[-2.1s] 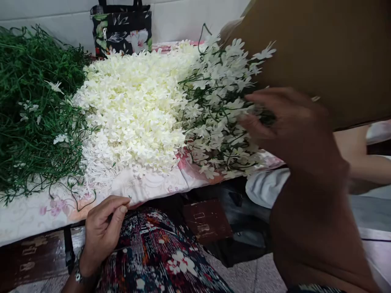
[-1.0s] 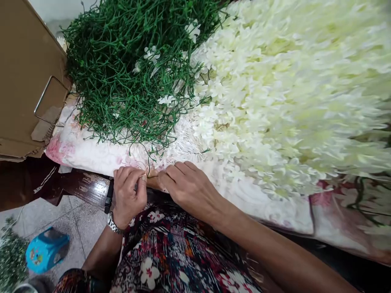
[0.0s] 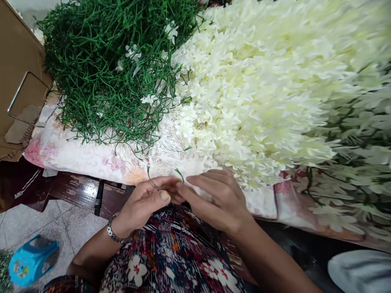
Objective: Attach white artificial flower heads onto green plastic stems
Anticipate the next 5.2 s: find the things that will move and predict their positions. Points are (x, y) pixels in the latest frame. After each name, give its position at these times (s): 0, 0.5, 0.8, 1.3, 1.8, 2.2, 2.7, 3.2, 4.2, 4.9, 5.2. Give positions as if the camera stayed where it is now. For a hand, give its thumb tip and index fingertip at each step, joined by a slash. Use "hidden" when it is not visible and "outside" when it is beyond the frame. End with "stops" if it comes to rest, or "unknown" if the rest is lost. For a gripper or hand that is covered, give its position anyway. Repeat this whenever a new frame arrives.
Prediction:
green plastic stem: (160, 188) (162, 194) (162, 188) (161, 183) (143, 180) (148, 179) (151, 179) (153, 174) (170, 196) (175, 197) (179, 199)
white flower head: hidden hidden (222, 174) (183, 185) (165, 183) (166, 181) (173, 184) (174, 181) (188, 187) (195, 193) (199, 197)
left hand: (169, 194)/(182, 184) (173, 191)/(179, 190) (173, 187)/(177, 188) (175, 186)/(179, 184) (157, 180)/(156, 181) (162, 178)/(160, 179) (167, 179)/(165, 181) (170, 176)/(166, 179) (179, 190)/(189, 189) (183, 195)/(194, 193) (186, 194)/(200, 186)
right hand: (184, 192)/(178, 194) (185, 214)/(180, 209) (226, 179)/(226, 174) (194, 196)/(191, 188) (186, 164)/(184, 162) (198, 165)/(198, 166) (218, 175)/(210, 173) (207, 178)/(202, 179) (198, 192)/(193, 193) (200, 197)/(194, 195) (207, 203)/(202, 201)

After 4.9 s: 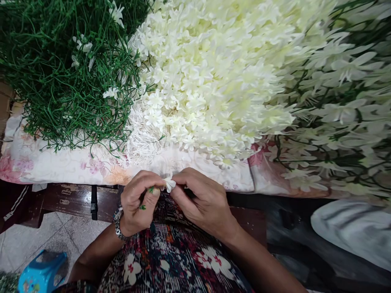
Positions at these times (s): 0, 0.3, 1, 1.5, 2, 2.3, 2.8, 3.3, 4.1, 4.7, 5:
green plastic stem: (150, 192) (155, 193) (167, 207) (166, 207) (169, 206) (168, 206) (156, 200) (155, 197) (156, 191) (146, 190) (138, 185)
white flower head: (169, 184) (173, 187) (173, 190) (173, 189) (171, 187) (170, 188) (165, 184) (164, 184) (164, 180) (170, 188) (156, 206)
left hand: (158, 189)/(167, 185) (162, 186)/(172, 176) (157, 191)/(170, 180) (164, 191)/(169, 192) (160, 193)/(166, 197) (160, 192)/(164, 200) (159, 187)/(165, 190) (160, 188)/(168, 189) (158, 183)/(162, 189) (149, 180)/(161, 173) (142, 172)/(151, 169)
right hand: (175, 186)/(170, 185) (182, 192)/(176, 191) (182, 191)/(180, 196) (181, 193)/(176, 194) (179, 191)/(174, 194) (178, 190)/(172, 193) (174, 191)/(168, 188) (174, 189)/(168, 189) (170, 180)/(167, 183) (179, 195)/(173, 195) (179, 182)/(174, 178)

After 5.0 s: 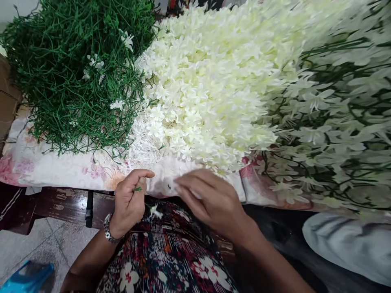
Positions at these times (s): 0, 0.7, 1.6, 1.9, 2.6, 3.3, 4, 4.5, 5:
green plastic stem: (139, 191) (158, 176) (176, 153) (172, 161) (159, 183) (159, 182) (168, 188) (173, 188) (176, 180)
white flower head: (155, 212) (156, 207) hidden hidden (177, 226) (173, 226) (170, 224) (175, 226) (181, 229)
white flower head: hidden hidden hidden hidden (177, 167) (172, 177) (193, 190) (186, 185) (188, 182)
left hand: (143, 179)/(151, 176) (157, 168)/(165, 163) (176, 147)/(185, 144) unknown
right hand: (177, 189)/(173, 185) (187, 171)/(183, 172) (204, 177)/(197, 172) (212, 178)/(203, 173) (191, 170)/(184, 177) (181, 181)/(177, 181) (194, 189)/(195, 191) (193, 189)/(191, 189) (196, 186)/(193, 187)

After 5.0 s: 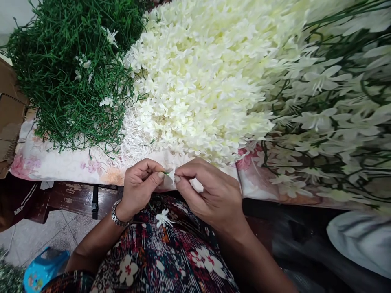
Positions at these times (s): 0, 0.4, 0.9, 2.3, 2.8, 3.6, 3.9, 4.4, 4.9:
white flower head: (163, 218) (163, 215) (160, 216) (152, 215) (156, 217) (161, 215) (160, 218) (163, 216) (161, 201)
left hand: (165, 174)/(162, 175) (165, 171)/(162, 174) (165, 171)/(165, 173) (162, 171)/(162, 174) (165, 174)/(165, 178) (165, 174)/(168, 177) (163, 177)/(164, 178) (160, 182)/(162, 181) (165, 182)/(168, 183)
right hand: (180, 179)/(176, 179) (180, 176)/(175, 178) (177, 173)/(173, 174) (177, 179)/(171, 176) (175, 176)/(171, 178) (177, 176)/(172, 178) (182, 183)/(176, 179) (175, 187)/(170, 184) (177, 182)/(172, 182)

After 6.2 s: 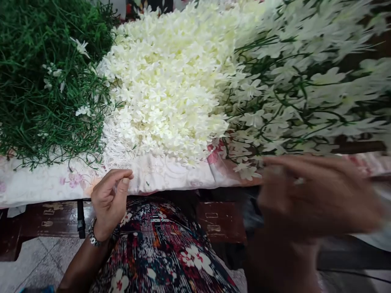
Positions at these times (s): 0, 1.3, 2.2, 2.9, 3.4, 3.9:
white flower head: hidden (152, 196) (123, 193) (126, 195) (128, 202) (131, 196)
left hand: (127, 180)/(132, 174) (146, 196)/(156, 189) (121, 194)/(123, 192) (124, 196)/(126, 195) (127, 196)/(128, 205) (130, 201)/(131, 198)
right hand: (246, 172)/(242, 162) (158, 198)/(155, 200) (127, 195)/(126, 195) (129, 198)/(123, 196) (132, 196)/(134, 200) (138, 192)/(138, 196)

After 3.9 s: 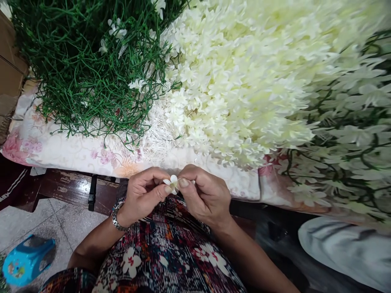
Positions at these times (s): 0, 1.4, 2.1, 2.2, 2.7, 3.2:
white flower head: (172, 184) (168, 165) hidden hidden hidden hidden
left hand: (172, 189)/(173, 186) (171, 164)/(168, 166) (134, 162)/(141, 155) (129, 162)/(136, 155) (136, 165)/(142, 157) (112, 130)/(115, 124)
right hand: (179, 182)/(179, 186) (218, 164)/(217, 158) (184, 159)/(178, 156) (173, 155)/(169, 153) (167, 152)/(165, 154) (162, 155)/(158, 152)

